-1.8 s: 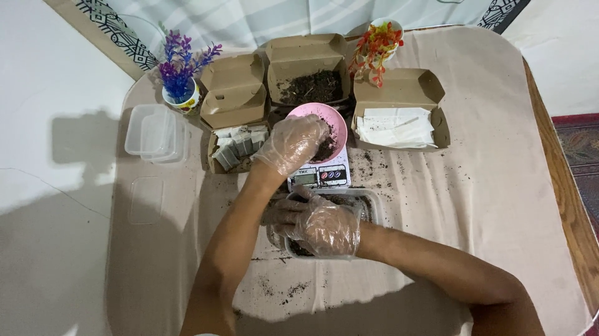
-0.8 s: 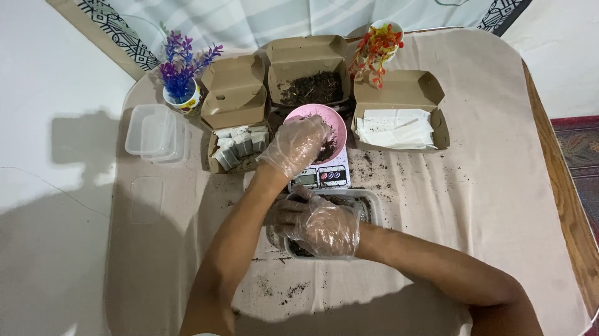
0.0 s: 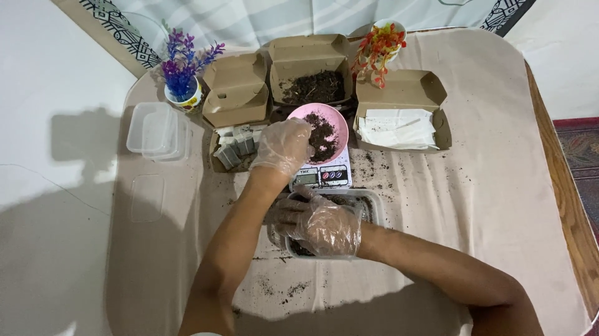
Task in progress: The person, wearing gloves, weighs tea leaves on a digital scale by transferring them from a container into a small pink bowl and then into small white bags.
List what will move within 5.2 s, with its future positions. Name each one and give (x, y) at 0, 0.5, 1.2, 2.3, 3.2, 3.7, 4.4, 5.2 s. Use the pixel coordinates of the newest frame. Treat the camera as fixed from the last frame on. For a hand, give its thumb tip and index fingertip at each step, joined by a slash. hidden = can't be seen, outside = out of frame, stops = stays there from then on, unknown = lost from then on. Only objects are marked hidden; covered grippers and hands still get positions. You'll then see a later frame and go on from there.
left hand: (306, 148)/(303, 142) (303, 133)/(301, 137) (320, 148)/(310, 138) (317, 109)/(314, 104) (308, 140)/(309, 136) (307, 141)/(311, 137) (308, 139)/(311, 135) (311, 123)/(312, 121)

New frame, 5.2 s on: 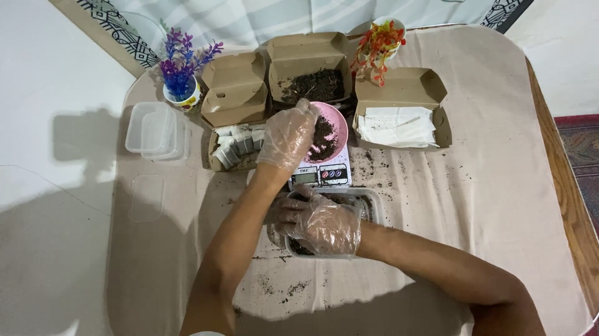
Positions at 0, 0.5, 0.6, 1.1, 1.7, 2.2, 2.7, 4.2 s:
left hand: (310, 122)/(311, 120) (309, 124)/(308, 125) (305, 121)/(306, 120) (299, 106)/(300, 78) (301, 135)/(299, 135) (304, 124)/(307, 122) (313, 108)/(315, 106) (294, 125)/(291, 129)
right hand: (302, 234)/(281, 224) (295, 243)/(275, 220) (300, 228)/(286, 194) (336, 192)/(310, 178) (325, 145)/(327, 142) (319, 129)/(324, 128) (317, 113)/(312, 99) (318, 167)/(320, 163)

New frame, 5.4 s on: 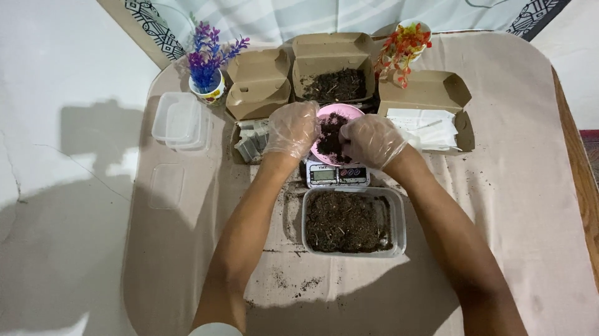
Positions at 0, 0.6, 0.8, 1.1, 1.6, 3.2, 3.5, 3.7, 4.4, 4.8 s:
small pink bowl: (338, 134) (338, 134) (338, 134) (338, 134) (341, 132) (341, 104) (340, 110) (339, 124) (340, 131) (340, 131)
left hand: (317, 122)/(312, 125) (317, 121)/(314, 123) (317, 122)/(313, 125) (315, 125)/(311, 125) (314, 122)/(312, 122) (304, 65)/(293, 51) (289, 68)/(286, 39) (292, 59)/(285, 36) (318, 113)/(314, 110) (312, 116)/(315, 117)
right hand: (337, 148)/(352, 145) (350, 107)/(350, 102) (336, 139)/(341, 124) (338, 140)/(330, 135) (323, 146)/(322, 146) (368, 100)/(358, 71) (365, 102)/(355, 76) (355, 111)/(346, 91) (339, 127)/(342, 119) (339, 130)/(342, 127)

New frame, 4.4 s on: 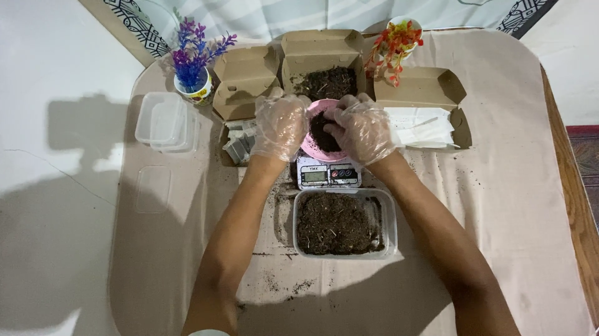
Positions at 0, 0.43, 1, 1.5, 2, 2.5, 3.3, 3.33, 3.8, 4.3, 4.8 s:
left hand: (308, 113)/(304, 110) (302, 117)/(305, 118) (303, 121)/(305, 121) (310, 119)/(310, 117) (306, 118)/(307, 121) (302, 124)/(302, 122) (312, 108)/(305, 98) (312, 107)/(305, 96) (315, 108)/(307, 98) (319, 101)/(309, 97) (351, 122)/(341, 101)
right hand: (330, 128)/(333, 120) (330, 131)/(333, 127) (339, 111)/(340, 108) (330, 128)/(333, 126) (332, 127)/(332, 127) (389, 100)/(388, 99) (420, 123)/(425, 119) (419, 122)/(425, 119) (421, 127)/(427, 124) (437, 108)/(430, 121) (410, 95)/(410, 99)

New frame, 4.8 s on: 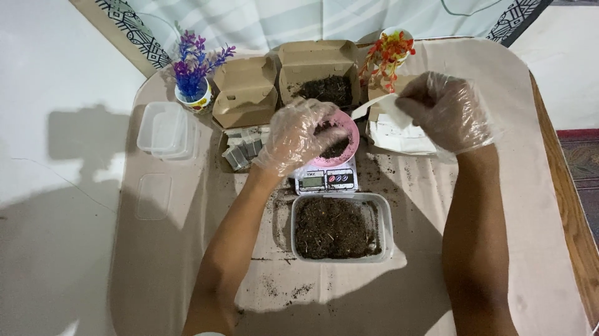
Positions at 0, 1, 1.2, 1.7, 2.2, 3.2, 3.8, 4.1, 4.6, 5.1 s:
small white tea bag: (384, 108) (336, 134) (334, 130) (331, 135) (326, 132) (327, 134) (326, 135) (325, 137) (327, 134) (303, 122)
left hand: (346, 127)/(337, 108) (356, 135)/(359, 119) (348, 132)/(349, 118) (360, 148)/(361, 135) (349, 125)/(339, 136) (354, 143)/(335, 138) (355, 136)/(344, 141) (350, 141)/(344, 136) (347, 135)/(333, 129) (306, 123)/(299, 127)
right hand: (403, 100)/(403, 105) (363, 111)/(359, 101) (358, 122)/(352, 104) (340, 123)/(345, 116) (342, 139)/(352, 117) (331, 141)/(337, 140) (334, 139)/(334, 136) (330, 142)/(329, 137) (329, 142)/(330, 137) (320, 156)/(306, 137)

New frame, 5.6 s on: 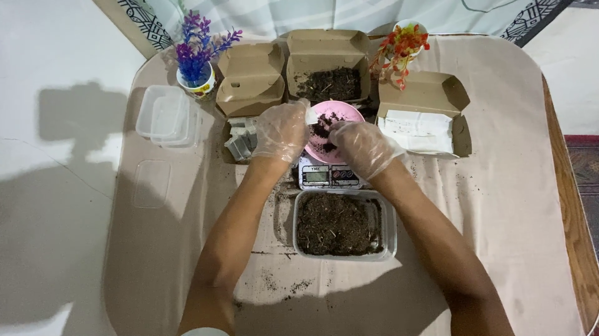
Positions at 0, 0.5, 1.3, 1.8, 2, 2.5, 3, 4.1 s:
small white tea bag: (310, 116) (314, 110) (332, 126) (319, 119) (316, 115) (322, 114) (332, 123) (318, 105)
left hand: (309, 127)/(303, 119) (321, 122)/(315, 114) (346, 124)/(344, 129) (322, 127)/(319, 113) (321, 128)/(321, 117) (332, 132)/(334, 117) (348, 137)/(346, 123) (332, 116)/(325, 106)
right hand: (328, 146)/(331, 143) (337, 127)/(331, 122) (341, 113)/(332, 106) (334, 148)/(328, 129) (337, 149)/(332, 138) (348, 122)/(341, 117) (345, 113)/(336, 107) (338, 145)/(335, 141)

